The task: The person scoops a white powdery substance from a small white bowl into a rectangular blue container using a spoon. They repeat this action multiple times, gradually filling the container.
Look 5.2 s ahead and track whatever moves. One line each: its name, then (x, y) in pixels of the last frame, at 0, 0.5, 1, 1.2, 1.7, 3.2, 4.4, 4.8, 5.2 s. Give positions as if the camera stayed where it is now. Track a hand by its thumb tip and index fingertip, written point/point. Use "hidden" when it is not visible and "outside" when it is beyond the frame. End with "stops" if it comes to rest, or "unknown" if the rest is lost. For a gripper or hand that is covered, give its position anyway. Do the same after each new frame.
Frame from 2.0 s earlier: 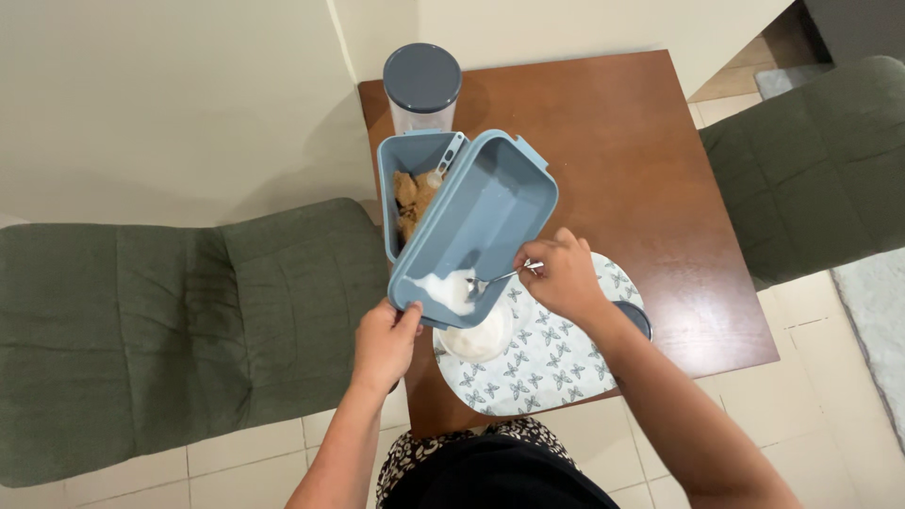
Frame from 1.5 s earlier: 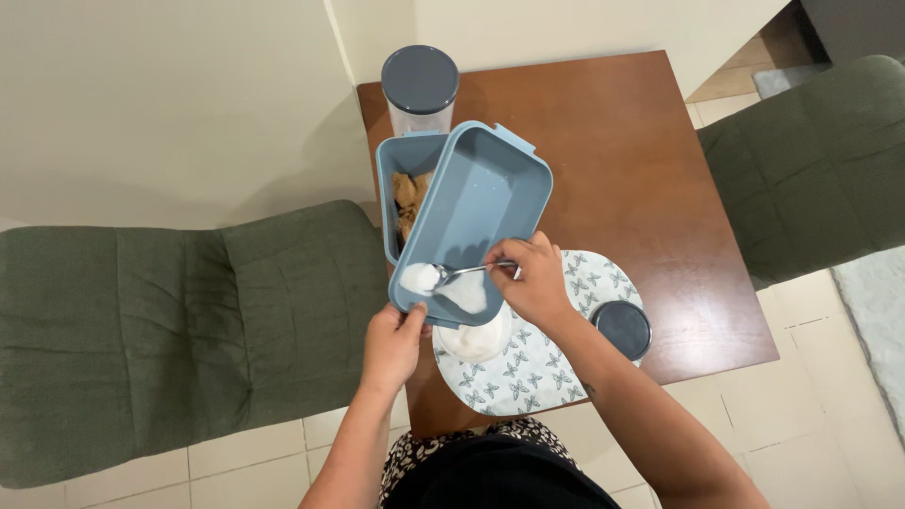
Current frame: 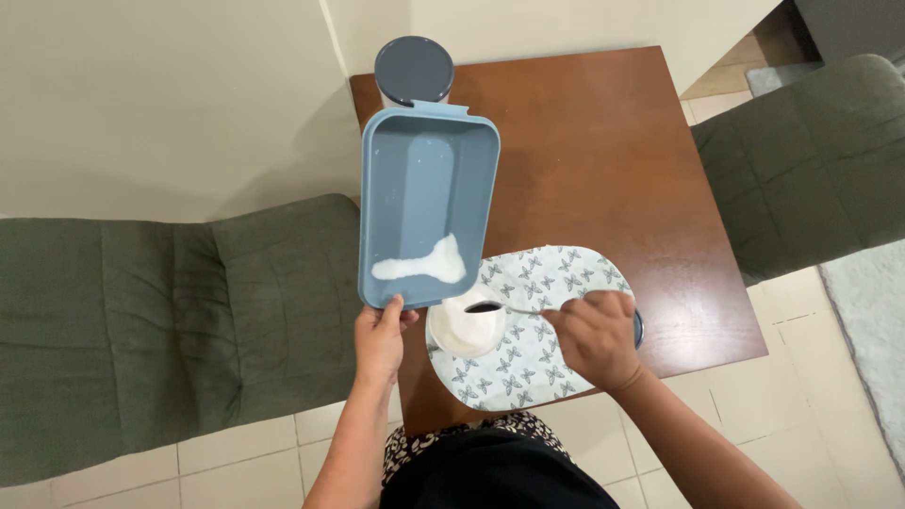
blue rectangular container with white powder: (428, 208) (430, 211) (433, 216) (431, 217) (429, 213) (434, 220) (455, 225) (452, 227) (447, 223)
metal spoon: (515, 310) (488, 238) (490, 288) (456, 289) (447, 289) (420, 254) (444, 273) (467, 269) (478, 259)
left hand: (397, 297)/(406, 298) (415, 302)/(425, 303) (418, 308)/(427, 303) (420, 307)/(429, 304) (420, 302)/(430, 299) (403, 311)/(414, 316) stops
right hand: (553, 314)/(548, 316) (513, 261)/(507, 251) (515, 296)/(509, 293) (485, 297)/(481, 294) (479, 296)/(475, 289) (474, 252)/(452, 250) (487, 268)/(460, 264) (516, 267)/(492, 263) (533, 261)/(507, 255)

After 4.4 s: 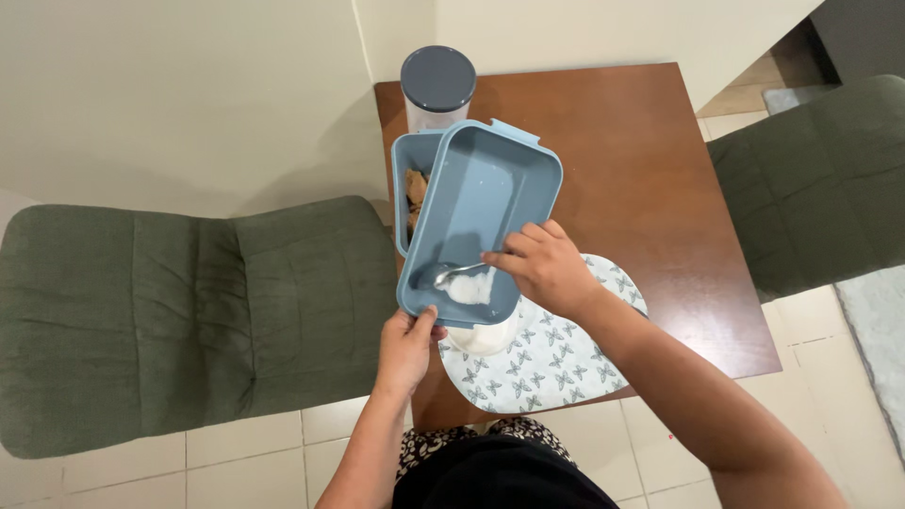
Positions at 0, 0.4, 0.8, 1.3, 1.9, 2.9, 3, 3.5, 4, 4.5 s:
blue rectangular container with white powder: (479, 223) (476, 225) (471, 221) (465, 213) (468, 211) (463, 210) (454, 209) (451, 217) (479, 244) (489, 259)
metal spoon: (468, 269) (491, 266) (502, 257) (513, 230) (496, 287) (522, 286) (535, 297) (528, 313) (519, 309) (520, 306)
left hand: (432, 306)/(441, 309) (431, 307)/(441, 308) (429, 304)/(438, 306) (430, 300)/(439, 302) (437, 296)/(444, 299) (431, 298)/(440, 296) (425, 295)/(434, 294) (414, 300)/(423, 298) (427, 317)/(434, 313) (433, 318)/(434, 322)
right hand: (512, 266)/(485, 260) (539, 267)/(516, 261) (557, 262)/(531, 255) (552, 256)/(538, 241) (524, 301)/(518, 294) (552, 297)/(546, 289) (567, 311)/(561, 301) (553, 320)/(545, 317) (545, 315)/(538, 307) (544, 312)/(538, 306)

